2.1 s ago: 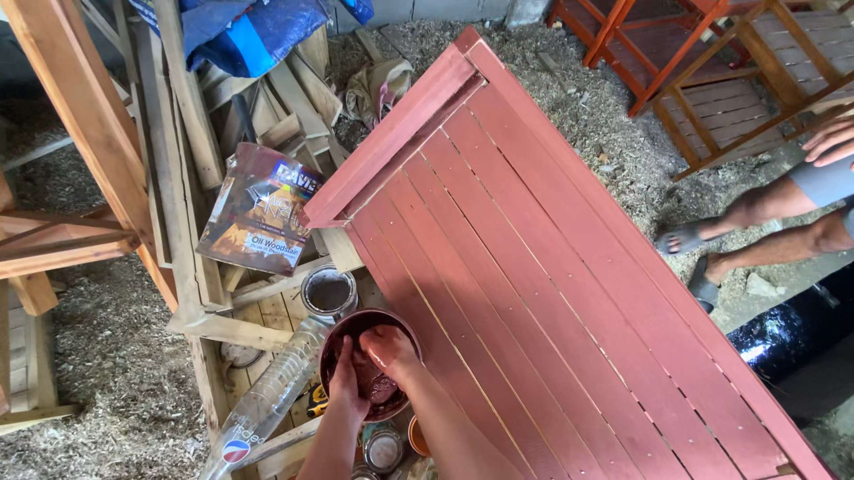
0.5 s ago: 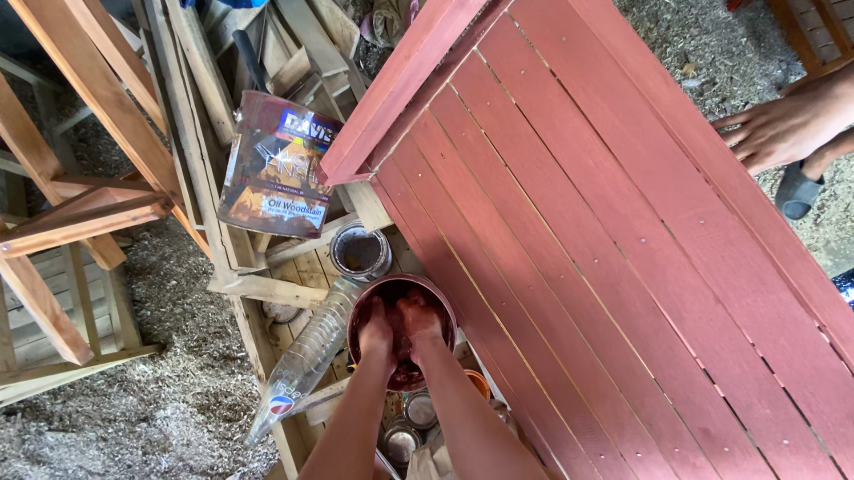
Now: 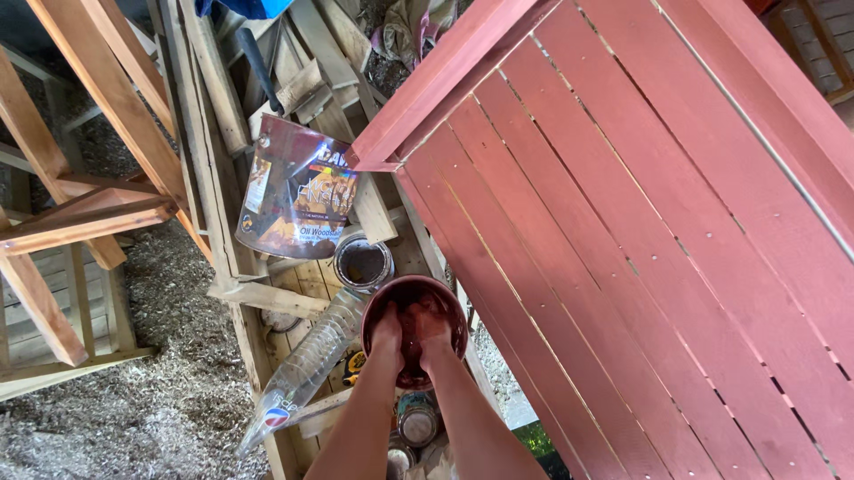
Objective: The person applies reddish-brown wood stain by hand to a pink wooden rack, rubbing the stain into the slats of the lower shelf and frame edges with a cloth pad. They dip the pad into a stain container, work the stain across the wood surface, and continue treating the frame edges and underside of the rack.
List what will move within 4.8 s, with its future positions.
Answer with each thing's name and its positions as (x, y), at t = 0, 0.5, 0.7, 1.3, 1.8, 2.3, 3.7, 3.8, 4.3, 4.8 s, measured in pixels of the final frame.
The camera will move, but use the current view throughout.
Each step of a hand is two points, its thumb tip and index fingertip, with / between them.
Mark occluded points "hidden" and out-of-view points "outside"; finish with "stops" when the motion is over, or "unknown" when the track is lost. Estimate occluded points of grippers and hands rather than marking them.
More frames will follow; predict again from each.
reddish-brown stain-soaked cloth: (411, 336) (416, 335) (418, 342) (409, 346) (406, 341) (407, 330) (406, 330) (405, 330) (419, 309) (419, 298)
left hand: (391, 295)/(406, 306) (404, 291)/(422, 300) (410, 302)/(409, 303) (396, 302)/(395, 316) (397, 310)/(413, 310) (400, 297)/(416, 306) (395, 304)/(415, 301) (397, 298)/(416, 297) (404, 282)/(416, 283) (406, 279)/(396, 266)
right hand: (409, 298)/(410, 299) (418, 305)/(413, 298) (415, 317)/(413, 316) (402, 309)/(413, 308) (403, 315)/(411, 313) (417, 300)/(421, 302) (400, 305)/(414, 307) (399, 303)/(413, 304) (420, 313)/(424, 282) (422, 264)/(433, 276)

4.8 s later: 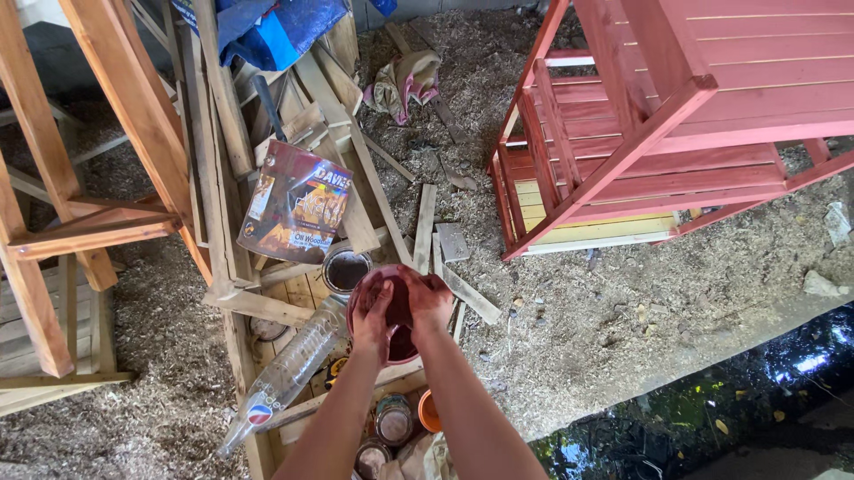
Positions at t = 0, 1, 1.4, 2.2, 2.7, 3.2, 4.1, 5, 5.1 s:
reddish-brown stain-soaked cloth: (398, 301) (390, 316) (388, 317) (393, 310) (485, 303) (704, 422) outside outside outside
left hand: (387, 283)/(379, 275) (390, 293)/(408, 298) (383, 286)/(402, 298) (384, 302)/(376, 287) (476, 295)/(457, 262) (694, 421)/(679, 375) (793, 472)/(759, 454) outside outside
right hand: (401, 269)/(411, 281) (381, 302)/(388, 296) (380, 296)/(394, 280) (395, 309)/(404, 281) (492, 311)/(504, 283) (719, 429)/(743, 406) outside outside/(789, 464) outside/(755, 449)

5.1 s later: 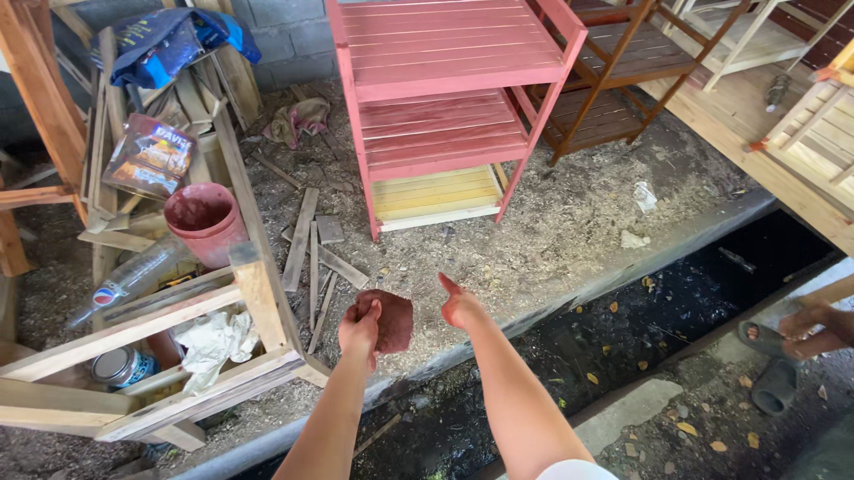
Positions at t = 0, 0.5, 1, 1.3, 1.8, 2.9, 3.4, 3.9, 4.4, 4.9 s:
reddish-brown stain-soaked cloth: (388, 320) (383, 314) (427, 283) (456, 274) (504, 265) (550, 246) (526, 200) (503, 190) (509, 199) (489, 213)
left hand: (378, 299)/(369, 302) (353, 289)/(360, 304) (402, 261)/(407, 271) (416, 253)/(414, 264) (476, 219)/(466, 226) (527, 216)/(530, 241) (515, 166)/(497, 173) (495, 160)/(491, 178) (492, 171)/(493, 186) (477, 197)/(476, 213)
right hand: (450, 308)/(439, 270) (469, 307)/(475, 267) (458, 279)/(437, 278) (501, 262)/(492, 263) (542, 244)/(542, 249) (588, 219)/(560, 228) (562, 184)/(537, 201) (534, 178)/(519, 183) (532, 192)/(524, 192) (497, 196)/(485, 201)

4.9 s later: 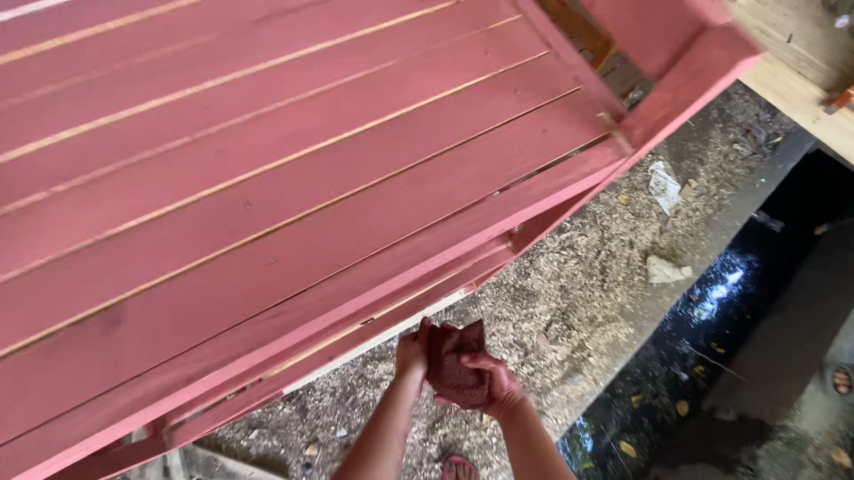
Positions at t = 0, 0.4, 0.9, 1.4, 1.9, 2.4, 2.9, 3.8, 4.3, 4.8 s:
reddish-brown stain-soaked cloth: (456, 361) (424, 329) (411, 288) (315, 327) (400, 290) (362, 302) (457, 250) (449, 285) (277, 357) (375, 304)
left hand: (427, 314)/(431, 336) (405, 328)/(386, 303) (372, 316)/(351, 295) (287, 340)/(267, 327) (330, 325)/(311, 310) (350, 308)/(333, 294) (358, 317)/(342, 300) (357, 319)/(340, 302) (274, 376)/(254, 359) (287, 381)/(280, 371)
right hand: (468, 358)/(445, 343) (418, 329)/(419, 308) (402, 298)/(400, 274) (313, 337)/(306, 307) (390, 295)/(389, 270) (363, 319)/(356, 296) (447, 251)/(452, 231) (437, 293)/(437, 278) (261, 376)/(254, 353) (379, 311)/(360, 309)

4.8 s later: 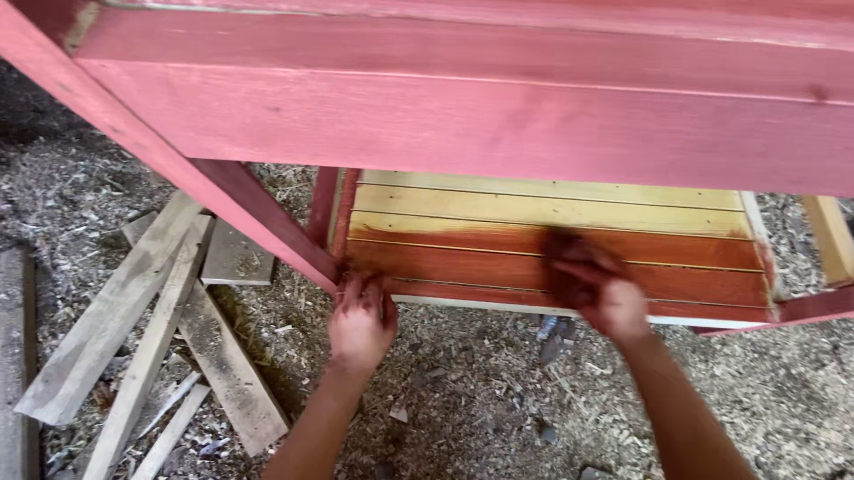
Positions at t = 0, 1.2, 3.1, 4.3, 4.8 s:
reddish-brown stain-soaked cloth: (571, 264) (525, 231) (725, 210) hidden hidden
left hand: (382, 297)/(383, 275) (396, 258)/(365, 219) (477, 246)/(451, 209) (415, 217)/(389, 192) (386, 226)/(355, 187)
right hand: (569, 281)/(545, 258) (528, 224)/(515, 201) (704, 204)/(702, 186) (665, 175)/(683, 152) (350, 156)/(350, 127)

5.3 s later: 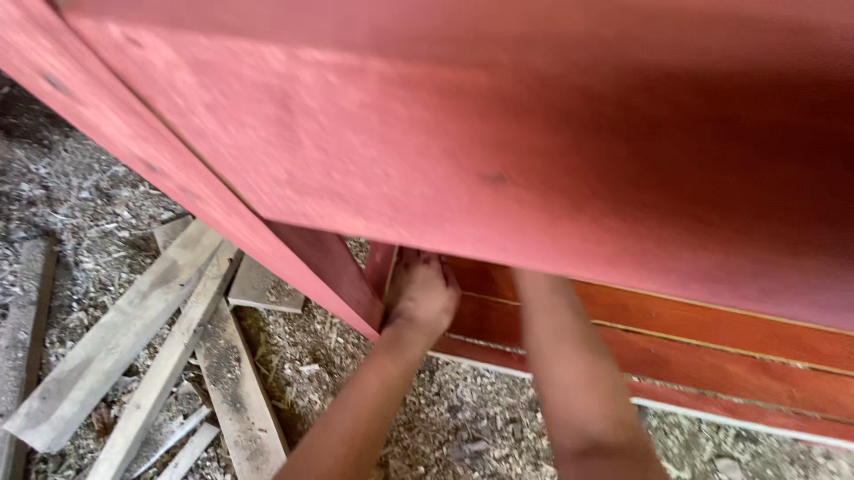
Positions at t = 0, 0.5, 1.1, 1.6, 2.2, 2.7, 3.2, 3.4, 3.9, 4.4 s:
left hand: (444, 272)/(425, 247) (443, 270)/(426, 244) (445, 267)/(437, 257) (442, 260)/(433, 245) (420, 261)/(393, 236) (479, 262)/(454, 232) (618, 291)/(591, 268) (599, 298)/(586, 284) (673, 301)/(664, 284) (606, 280)/(578, 267)
right hand: (504, 195)/(518, 168) (477, 189)/(492, 162) (452, 212)/(463, 182) (496, 216)/(506, 187) (716, 235)/(738, 210) (544, 217)/(553, 183) (800, 234)/(828, 207) (756, 248)/(783, 222) (825, 261)/outside (805, 278)/(829, 250)

